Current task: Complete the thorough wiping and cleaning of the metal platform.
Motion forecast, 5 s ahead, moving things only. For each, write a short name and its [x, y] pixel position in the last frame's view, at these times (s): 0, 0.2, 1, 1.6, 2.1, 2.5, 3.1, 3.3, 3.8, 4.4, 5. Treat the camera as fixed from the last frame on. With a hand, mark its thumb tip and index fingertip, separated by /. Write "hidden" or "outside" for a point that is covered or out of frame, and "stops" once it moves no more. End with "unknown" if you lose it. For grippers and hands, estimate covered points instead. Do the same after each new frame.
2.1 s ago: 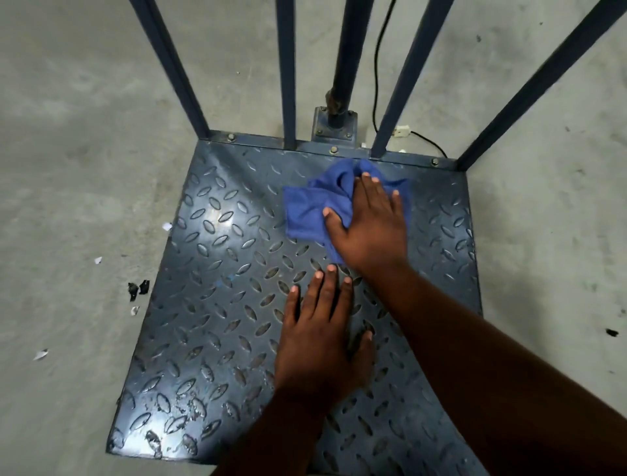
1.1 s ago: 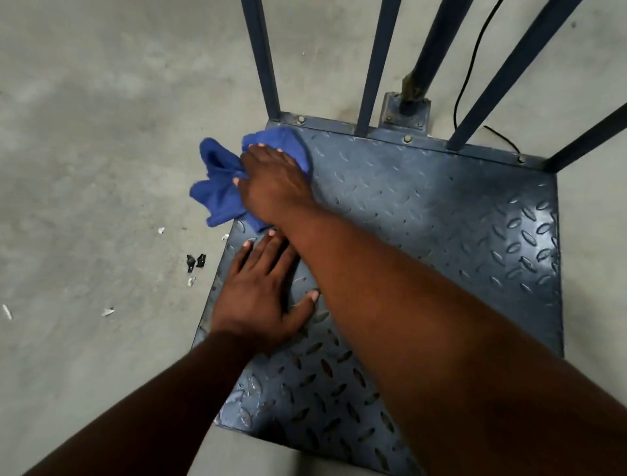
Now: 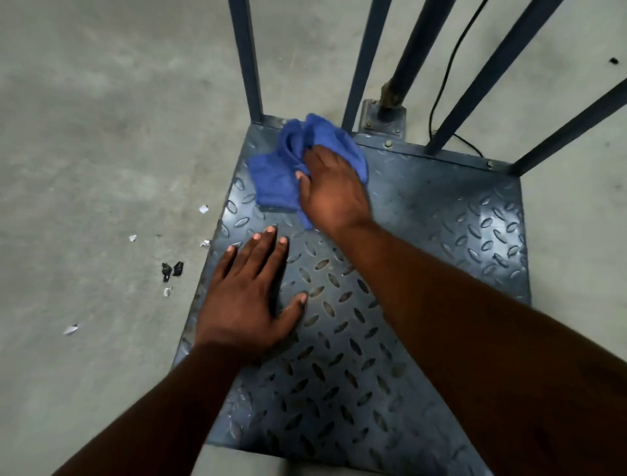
blue cleaning cloth: [306, 169] [448, 191] [489, 192] [397, 264] [324, 247] [340, 249] [248, 357] [234, 363] [273, 269] [262, 204] [253, 216]
left hand: [300, 292]/[278, 236] [302, 292]/[280, 236] [302, 295]/[282, 236] [303, 291]/[280, 233] [303, 301]/[279, 243] [308, 250]/[288, 204] [237, 396]/[232, 340] [222, 401]/[206, 341] [282, 321]/[280, 276] [293, 238]/[281, 192] [287, 247]/[272, 202]
right hand: [304, 177]/[308, 159] [433, 192]/[461, 176] [475, 194]/[497, 173] [385, 283]/[400, 244] [314, 270]/[323, 237] [327, 277]/[341, 231] [372, 255]/[383, 224] [362, 258]/[372, 228] stops

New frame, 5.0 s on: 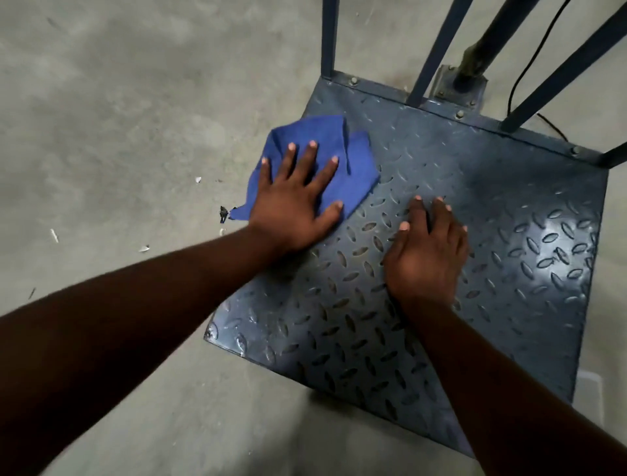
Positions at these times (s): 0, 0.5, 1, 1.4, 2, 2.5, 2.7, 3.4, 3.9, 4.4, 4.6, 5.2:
blue cleaning cloth: [311, 171] [276, 324] [375, 159] [391, 152] [275, 285] [334, 119] [301, 177] [289, 183] [255, 290] [326, 113] [356, 186] [405, 156]
left hand: [338, 205]/[330, 160] [272, 378]/[300, 326] [378, 207]/[400, 172] [406, 188]/[413, 147] [285, 323]/[285, 269] [356, 138]/[335, 102] [313, 199]/[290, 160] [315, 173]/[294, 175] [286, 319]/[266, 260] [359, 127]/[323, 91] [365, 238]/[387, 196] [453, 171]/[450, 150]

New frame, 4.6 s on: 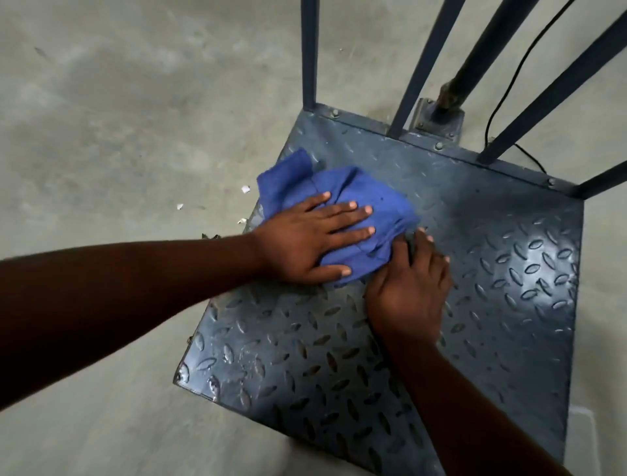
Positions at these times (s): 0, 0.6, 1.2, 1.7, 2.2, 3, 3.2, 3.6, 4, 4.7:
blue cleaning cloth: [338, 216] [386, 187] [382, 190] [382, 190] [367, 253] [332, 384] [406, 421] [379, 397] [514, 461] [527, 342]
left hand: [347, 270]/[369, 226] [433, 204]/[430, 181] [322, 317]/[300, 256] [323, 316]/[298, 252] [309, 309]/[296, 254] [302, 300]/[299, 254] [304, 301]/[299, 254] [306, 302]/[300, 254] [308, 304]/[300, 255] [311, 308]/[303, 257]
right hand: [390, 266]/[404, 239] [394, 260]/[406, 242] [390, 259]/[408, 237] [394, 252]/[405, 245] [350, 260]/[366, 271] [287, 444]/[297, 369] [396, 474]/[373, 416] [351, 455]/[338, 376] outside/[485, 431] [530, 343]/[573, 325]

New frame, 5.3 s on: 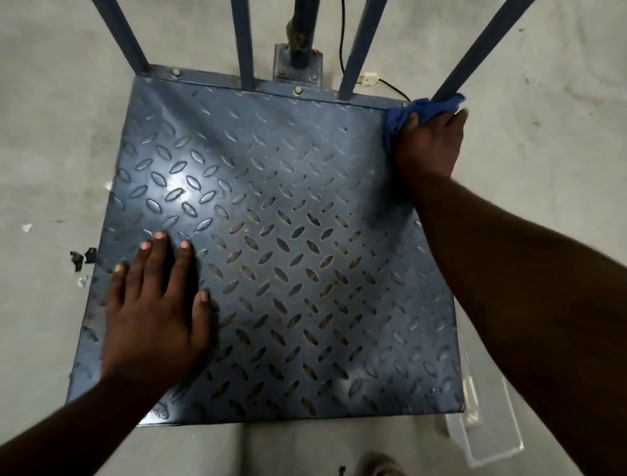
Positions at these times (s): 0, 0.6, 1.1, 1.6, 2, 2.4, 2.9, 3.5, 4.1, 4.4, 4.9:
blue cleaning cloth: [419, 123] [257, 144] [403, 145] [199, 133] [370, 146] [384, 251] [354, 294] [297, 324] [253, 359] [329, 351] [391, 348]
left hand: [201, 290]/[178, 238] [198, 291]/[177, 242] [199, 292]/[175, 241] [198, 291]/[175, 242] [200, 292]/[175, 240] [200, 291]/[174, 239] [199, 292]/[174, 240] [195, 294]/[173, 241] [178, 294]/[176, 246] [179, 300]/[173, 246] [197, 292]/[173, 244]
right hand: [418, 113]/[452, 114] [204, 152]/[214, 121] [376, 128]/[416, 118] [138, 146]/[155, 105] [326, 141]/[350, 110] [338, 274]/[349, 230] [333, 348]/[303, 301] [274, 383]/[245, 331] [183, 424]/[207, 349] [312, 415]/[282, 356] [357, 411]/[356, 340]

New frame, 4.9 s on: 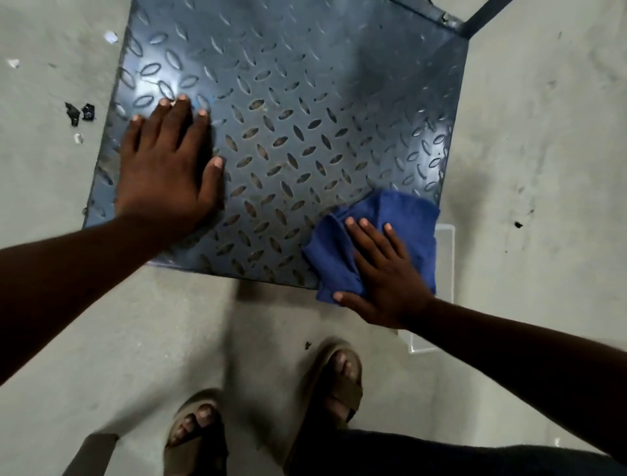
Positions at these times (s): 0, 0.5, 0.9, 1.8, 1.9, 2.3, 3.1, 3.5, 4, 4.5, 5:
blue cleaning cloth: [377, 245] [431, 138] [423, 261] [353, 99] [339, 103] [339, 107] [391, 158] [373, 179] [368, 165] [364, 148] [376, 171]
left hand: [217, 155]/[195, 103] [222, 156]/[199, 103] [220, 160]/[195, 105] [220, 157]/[197, 102] [221, 158]/[197, 101] [250, 125]/[219, 62] [283, 153]/[216, 63] [277, 253]/[222, 108] [278, 253]/[219, 110] [268, 253]/[227, 117] [263, 253]/[231, 109]
right hand: [338, 289]/[348, 236] [414, 145]/[438, 131] [398, 269]/[407, 273] [304, 90]/[335, 55] [291, 96]/[327, 60] [288, 91]/[320, 68] [332, 163]/[380, 106] [317, 207]/[351, 132] [321, 187]/[341, 110] [316, 166]/[320, 93] [315, 198]/[345, 107]

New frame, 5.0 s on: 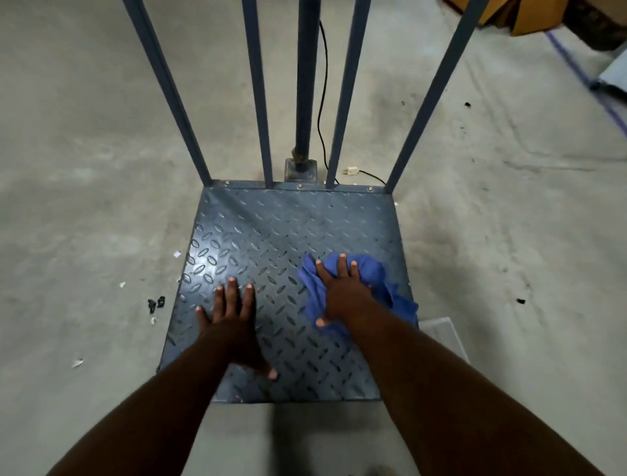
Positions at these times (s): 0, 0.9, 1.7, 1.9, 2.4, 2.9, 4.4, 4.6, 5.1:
blue cleaning cloth: [355, 292] [336, 272] [333, 272] [333, 272] [376, 267] [330, 271] [306, 268] [324, 267] [263, 242]
left hand: [278, 376]/[246, 281] [277, 373]/[246, 280] [284, 372]/[243, 279] [283, 371]/[242, 279] [284, 374]/[244, 279] [285, 371]/[245, 275] [279, 375]/[249, 280] [279, 373]/[250, 281] [273, 335]/[250, 290]
right hand: [315, 324]/[320, 257] [315, 301]/[299, 247] [306, 292]/[295, 250] [306, 297]/[295, 251] [333, 275]/[359, 232] [291, 291]/[299, 250] [277, 272]/[286, 242] [297, 275]/[303, 248] [239, 257]/[241, 230]

